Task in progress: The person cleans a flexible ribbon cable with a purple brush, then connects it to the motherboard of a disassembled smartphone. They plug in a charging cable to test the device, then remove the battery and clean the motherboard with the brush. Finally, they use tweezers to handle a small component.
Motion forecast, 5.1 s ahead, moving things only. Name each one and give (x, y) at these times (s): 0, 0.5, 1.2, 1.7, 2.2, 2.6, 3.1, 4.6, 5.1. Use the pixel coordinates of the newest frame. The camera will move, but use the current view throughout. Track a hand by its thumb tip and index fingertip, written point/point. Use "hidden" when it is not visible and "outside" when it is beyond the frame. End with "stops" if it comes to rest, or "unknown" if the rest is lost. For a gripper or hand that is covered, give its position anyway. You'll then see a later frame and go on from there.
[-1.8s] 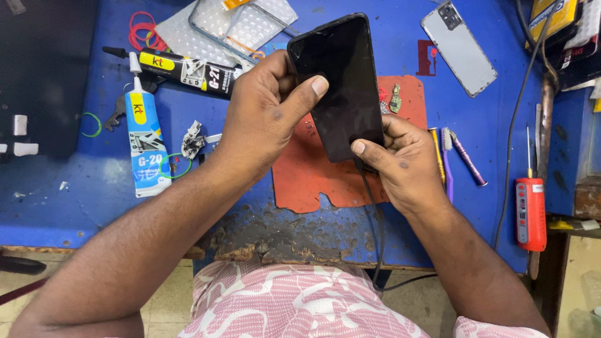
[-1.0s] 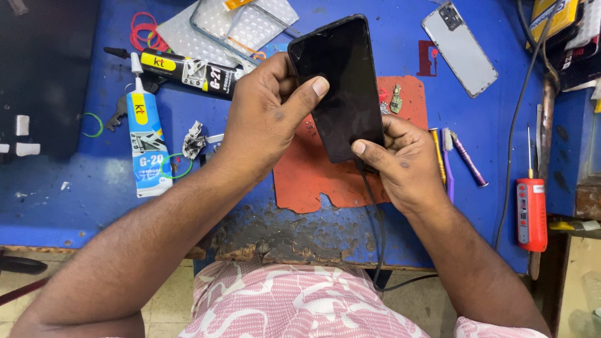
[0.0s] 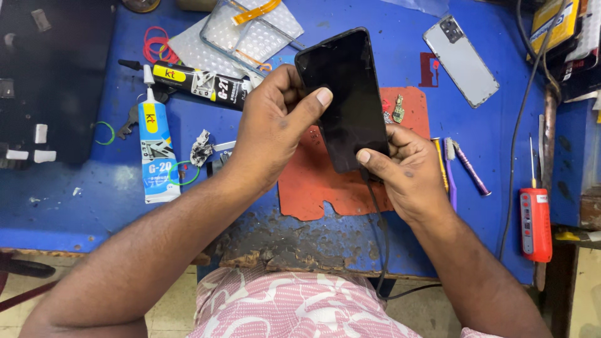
opened Vivo smartphone: (345, 100) (343, 100) (347, 115) (298, 98) (301, 106) (308, 117) (305, 117) (311, 108) (311, 108)
black charging cable: (384, 230) (383, 230) (383, 261) (345, 238) (341, 243) (330, 252) (316, 244) (309, 235) (309, 235)
small green circuit board: (398, 110) (398, 110) (398, 110) (398, 110) (398, 110) (398, 110) (396, 117) (368, 113) (358, 115)
left hand: (324, 92)/(321, 89) (324, 94)/(323, 87) (366, 158)/(353, 91) (314, 121)/(329, 62) (313, 127)/(333, 71) (320, 138)/(339, 108) (317, 127)/(304, 97) (345, 135)/(344, 129) (337, 142)/(340, 135)
right hand: (362, 153)/(360, 131) (361, 155)/(359, 133) (355, 171)/(372, 139) (381, 156)/(379, 156) (364, 171)/(354, 168) (369, 164)/(363, 163) (393, 134)/(399, 116) (377, 142)/(368, 125) (372, 144)/(367, 131)

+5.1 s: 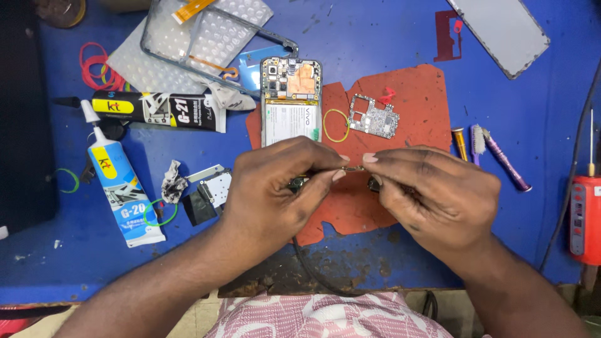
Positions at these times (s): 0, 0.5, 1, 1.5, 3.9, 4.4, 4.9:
small green circuit board: (354, 169) (350, 162) (358, 166) (359, 169) (352, 230) stops
left hand: (332, 174)/(336, 165) (333, 171)/(334, 160) (336, 172)/(333, 168) (337, 173)/(334, 172) (341, 218)/(342, 208) (339, 219)/(342, 201) (327, 214)/(332, 200)
right hand: (385, 168)/(377, 154) (379, 171)/(370, 155) (388, 168)/(387, 144) (390, 168)/(388, 146) unknown

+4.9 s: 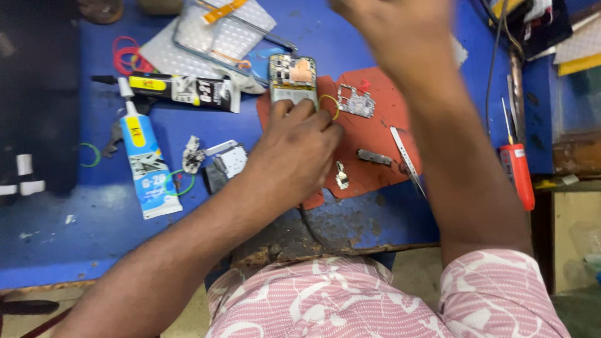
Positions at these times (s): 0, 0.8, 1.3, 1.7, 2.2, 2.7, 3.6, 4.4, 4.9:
small green circuit board: (342, 176) (333, 182) (329, 180) (331, 180) (332, 184) (333, 180) (330, 181) (328, 181) hidden
purple toothbrush: hidden (367, 184) (364, 180) (370, 173) (365, 174) (362, 172) (368, 174) (363, 181) (362, 182)
left hand: (327, 153)/(330, 142) (325, 172)/(321, 176) (324, 176)/(325, 173) (325, 177)/(323, 173) (324, 178)/(321, 175) (322, 175)/(330, 167) (322, 175)/(327, 170) stops
right hand: (352, 10)/(353, 8) (383, 185)/(382, 181) (385, 185)/(384, 180) (386, 178)/(383, 169) (383, 180)/(378, 169) (379, 181)/(376, 170) (380, 180)/(378, 170) (375, 186)/(377, 182) (376, 188)/(375, 183)

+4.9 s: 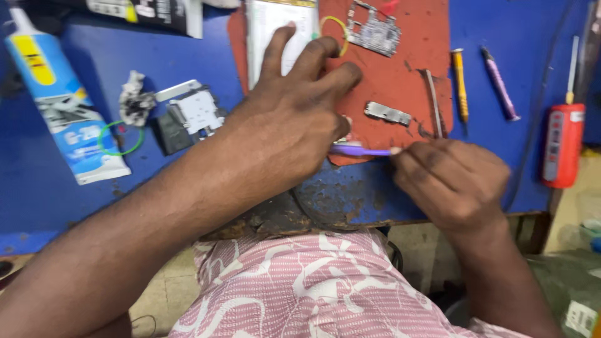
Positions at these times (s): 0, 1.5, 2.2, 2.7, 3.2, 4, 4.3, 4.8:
small green circuit board: hidden (348, 150) (358, 153) (353, 151) (355, 150) (354, 152) (357, 153) (363, 153)
purple toothbrush: (385, 152) (440, 162) (416, 171) (403, 173) (407, 170) (410, 169) (424, 169) (426, 166)
left hand: (331, 143)/(332, 133) (339, 138)/(341, 121) (339, 143)/(338, 141) (335, 145)/(331, 139) (338, 147)/(333, 138) (335, 150)/(333, 141) (331, 144)/(333, 136) (337, 145)/(341, 133)
right hand: (403, 158)/(404, 153) (445, 164)/(457, 160) (424, 176)/(433, 167) (404, 183)/(411, 178) (408, 181)/(419, 184) (411, 176)/(421, 181) (436, 179)/(447, 184) (435, 169)/(448, 170)

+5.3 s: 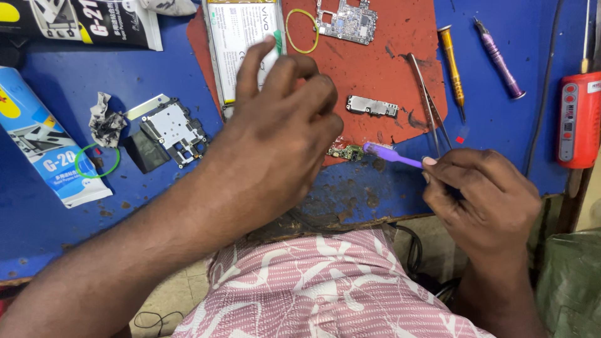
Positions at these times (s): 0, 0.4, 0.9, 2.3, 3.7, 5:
small green circuit board: (345, 152) (347, 151) (332, 141) (319, 142) (313, 146) (313, 146)
purple toothbrush: (417, 164) (449, 153) (426, 166) (373, 167) (476, 93) (479, 90)
left hand: (314, 141)/(318, 135) (336, 166)/(357, 156) (314, 138)/(319, 124) (309, 129)/(316, 127) (280, 94)/(304, 80) (97, 85)/(78, 77)
right hand: (427, 167)/(440, 166) (457, 157)/(468, 156) (438, 170)/(448, 166) (377, 183)/(385, 177) (492, 115)/(501, 109) (485, 119)/(492, 119)

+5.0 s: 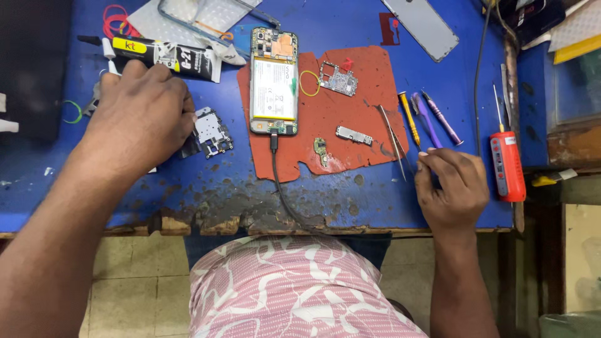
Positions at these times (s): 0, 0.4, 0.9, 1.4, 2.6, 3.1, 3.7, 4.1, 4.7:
small green circuit board: (320, 149) (320, 149) (320, 149) (318, 171) stops
thin flat metal blade: hidden hidden (358, 178) hidden (318, 163) stops
left hand: (188, 116)/(179, 110) (185, 94)/(176, 91) (346, 193)/(354, 186) (308, 168)/(308, 165) (316, 177)/(312, 171) stops
right hand: (424, 158)/(425, 155) (422, 160)/(423, 155) (388, 175)/(373, 160) (346, 179)/(334, 165) (342, 186)/(338, 174) stops

